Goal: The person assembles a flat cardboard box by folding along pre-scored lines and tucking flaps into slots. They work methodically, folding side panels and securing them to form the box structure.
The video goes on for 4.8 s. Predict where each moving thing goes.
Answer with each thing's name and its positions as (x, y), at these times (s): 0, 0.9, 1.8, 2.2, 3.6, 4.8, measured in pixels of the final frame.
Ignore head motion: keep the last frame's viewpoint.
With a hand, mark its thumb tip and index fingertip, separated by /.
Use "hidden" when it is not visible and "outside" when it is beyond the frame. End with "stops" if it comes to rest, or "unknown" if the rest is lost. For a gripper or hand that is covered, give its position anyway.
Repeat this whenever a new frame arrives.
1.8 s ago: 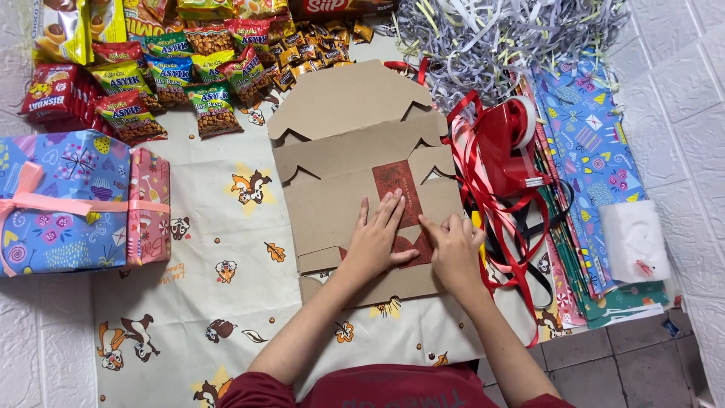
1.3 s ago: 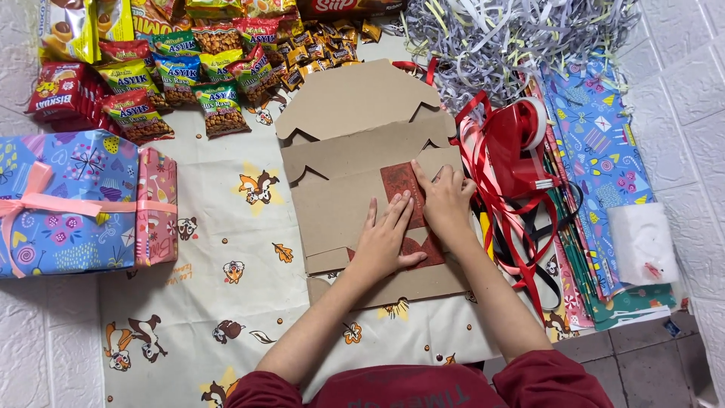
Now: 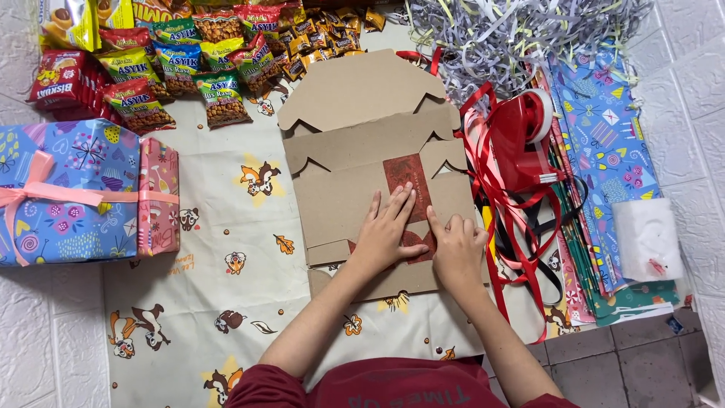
brown cardboard box blank with red print: (374, 164) (388, 160) (391, 158) (393, 158) stops
left hand: (427, 252)/(415, 193) (324, 194)/(314, 175) (375, 232)/(359, 187) (399, 226)/(385, 198) (366, 236)/(366, 216) (355, 241)/(364, 225)
right hand: (448, 242)/(428, 213) (394, 207)/(406, 176) (394, 206)/(390, 182) (397, 206)/(394, 178) (370, 201)/(355, 183) (370, 220)/(354, 201)

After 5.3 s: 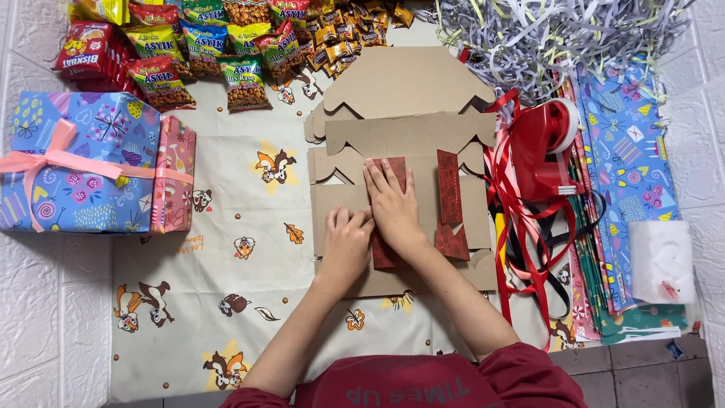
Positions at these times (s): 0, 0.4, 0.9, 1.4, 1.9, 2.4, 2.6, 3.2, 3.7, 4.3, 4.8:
brown cardboard box blank with red print: (413, 158) (413, 157) (414, 159) (415, 158) (414, 157) (411, 166) (401, 181) stops
left hand: (362, 235)/(375, 221) (361, 164)/(350, 133) (372, 162)/(341, 108) (372, 162)/(336, 107) (372, 164)/(336, 115) (365, 178)/(382, 152) (422, 205)/(429, 182) (428, 217)/(435, 182) (427, 217)/(431, 184) (426, 219)/(422, 187) (423, 195)/(432, 158)
right hand: (374, 207)/(365, 170) (381, 203)/(366, 172) (379, 207)/(370, 185) (383, 247)/(371, 222) (480, 181)/(460, 147) (416, 205)/(412, 179) (414, 218)/(406, 203) (472, 175)/(478, 148) (458, 174)/(469, 169) (443, 200)/(432, 164) (439, 200)/(431, 167)

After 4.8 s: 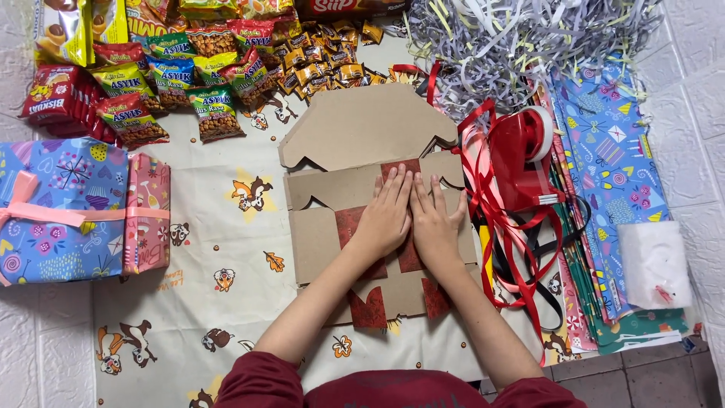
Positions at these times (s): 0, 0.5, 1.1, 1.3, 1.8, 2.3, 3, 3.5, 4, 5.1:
left hand: (405, 213)/(411, 175) (410, 209)/(411, 173) (410, 206)/(410, 171) (411, 204)/(409, 167) (412, 203)/(409, 166) (412, 204)/(410, 168) (336, 195)/(350, 164) (305, 189)/(301, 182) (317, 187)/(299, 166) (390, 215)/(371, 182)
right hand: (422, 216)/(410, 184) (434, 203)/(417, 173) (425, 194)/(416, 157) (427, 198)/(417, 165) (437, 214)/(421, 188) (440, 223)/(420, 193) (376, 207)/(379, 180) (382, 207)/(387, 179) (382, 207)/(387, 179) (403, 205)/(378, 182)

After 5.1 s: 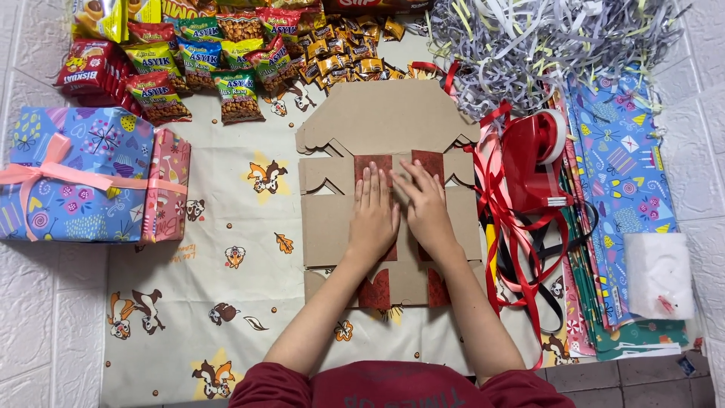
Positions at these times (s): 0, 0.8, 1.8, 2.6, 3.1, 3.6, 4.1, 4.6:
brown cardboard box blank with red print: (398, 193) (398, 187) (399, 189) (398, 187) (399, 191) (394, 202) (403, 152) (387, 181)
left hand: (398, 207)/(382, 173) (394, 209)/(384, 181) (404, 212)/(393, 178) (402, 204)/(395, 178) (360, 190)/(350, 172) (356, 172)/(357, 161) (360, 200)/(378, 191) (346, 212)/(364, 205)
right hand: (412, 197)/(390, 172) (368, 191)/(352, 167) (404, 199)/(385, 159) (370, 217)/(362, 188) (447, 173)/(451, 164) (435, 182)/(444, 177) (465, 184)/(458, 168) (471, 254)/(462, 208)

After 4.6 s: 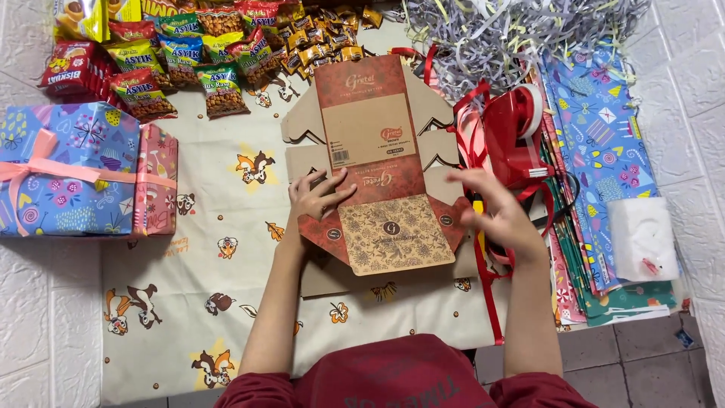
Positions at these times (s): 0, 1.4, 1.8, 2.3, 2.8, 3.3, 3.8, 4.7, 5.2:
brown cardboard box blank with red print: (376, 164) (369, 173) (372, 162) (369, 152) (373, 147) (372, 139) (376, 132) stops
left hand: (338, 197)/(355, 188) (392, 225)/(399, 202) (389, 210)/(391, 206) (373, 194)/(374, 195) (375, 186)/(374, 195) (375, 184)/(377, 186) (355, 176)/(358, 189) (346, 180)/(348, 191) (346, 183)/(349, 192)
right hand: (458, 222)/(447, 179) (408, 174)/(403, 160) (408, 214)/(404, 198) (403, 186)/(401, 188) (395, 186)/(396, 193) (409, 173)/(403, 184) (388, 176)/(388, 178) (377, 182)/(378, 186) (375, 181)/(375, 185)

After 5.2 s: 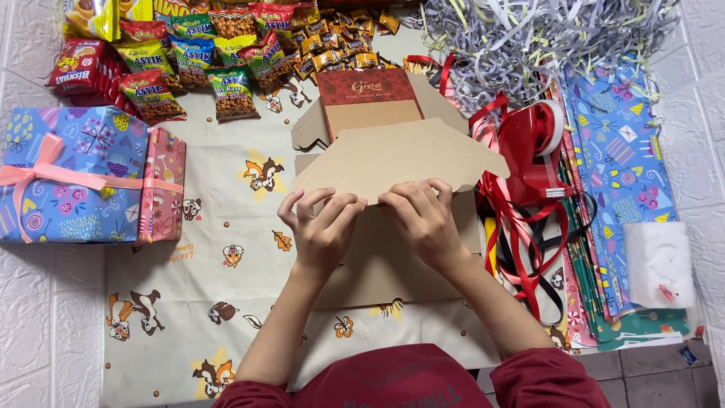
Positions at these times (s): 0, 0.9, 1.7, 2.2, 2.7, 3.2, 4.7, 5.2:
brown cardboard box blank with red print: (386, 148) (381, 149) (376, 154) (380, 165) (387, 170) (377, 179) stops
left hand: (356, 199)/(359, 209) (340, 198)/(346, 210) (334, 212)/(329, 201) (344, 220)/(339, 214) (374, 281)/(372, 293) (402, 224)/(423, 201) (408, 224)/(429, 197) (408, 223)/(427, 194)
right hand: (386, 200)/(386, 204) (442, 189)/(443, 181) (433, 200)/(430, 204) (437, 213)/(443, 205) (436, 215)/(450, 213) (433, 216)/(450, 232) (439, 221)/(452, 214) (436, 220)/(446, 213)

